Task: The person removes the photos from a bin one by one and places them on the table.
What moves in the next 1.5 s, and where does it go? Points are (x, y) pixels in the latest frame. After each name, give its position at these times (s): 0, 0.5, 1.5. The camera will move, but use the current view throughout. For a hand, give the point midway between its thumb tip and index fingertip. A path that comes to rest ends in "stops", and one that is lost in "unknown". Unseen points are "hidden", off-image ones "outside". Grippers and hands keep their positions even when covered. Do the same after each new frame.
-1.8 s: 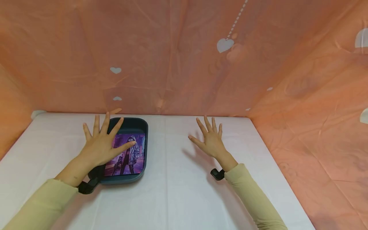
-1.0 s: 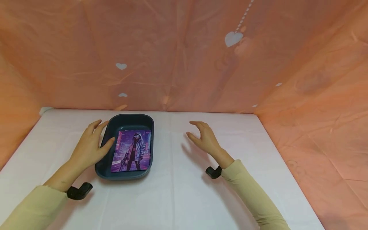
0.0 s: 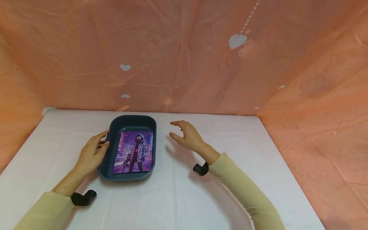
right hand: (168, 129) (154, 130) (128, 130)

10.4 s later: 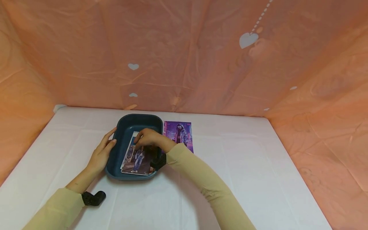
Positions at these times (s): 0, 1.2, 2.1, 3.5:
small photo of person in street: (139, 158) (137, 162) (135, 159) (166, 141)
right hand: (132, 147) (133, 152) (127, 144) (160, 126)

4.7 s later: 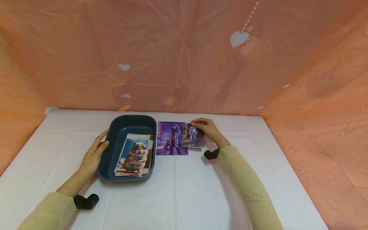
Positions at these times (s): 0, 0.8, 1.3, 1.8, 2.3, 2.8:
right hand: (189, 123) (193, 124) (193, 122) (187, 122) (172, 126) (155, 125)

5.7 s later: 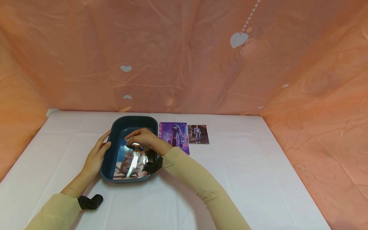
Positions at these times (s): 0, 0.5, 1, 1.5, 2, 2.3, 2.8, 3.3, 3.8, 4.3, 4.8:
photo of hamster in sunglasses: (132, 160) (131, 159) (129, 155) (135, 151) (156, 148) (167, 146) (178, 143) (189, 143) (200, 141) (210, 139) (217, 140)
right hand: (123, 142) (124, 141) (125, 136) (132, 131) (152, 129) (163, 128) (174, 126) (185, 127) (195, 125) (205, 124) (210, 126)

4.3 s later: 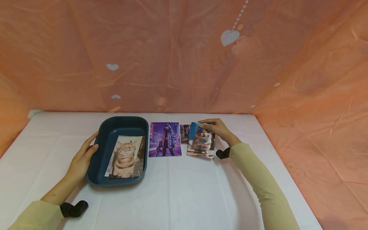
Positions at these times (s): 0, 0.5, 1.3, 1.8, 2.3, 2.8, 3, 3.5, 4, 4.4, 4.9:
photo of hamster in sunglasses: (201, 140) (209, 141) (216, 138) (214, 136) stops
right hand: (197, 124) (203, 125) (208, 126) (206, 125) (207, 122) (205, 116) (201, 115) (189, 113) (173, 114) (160, 114) (144, 115)

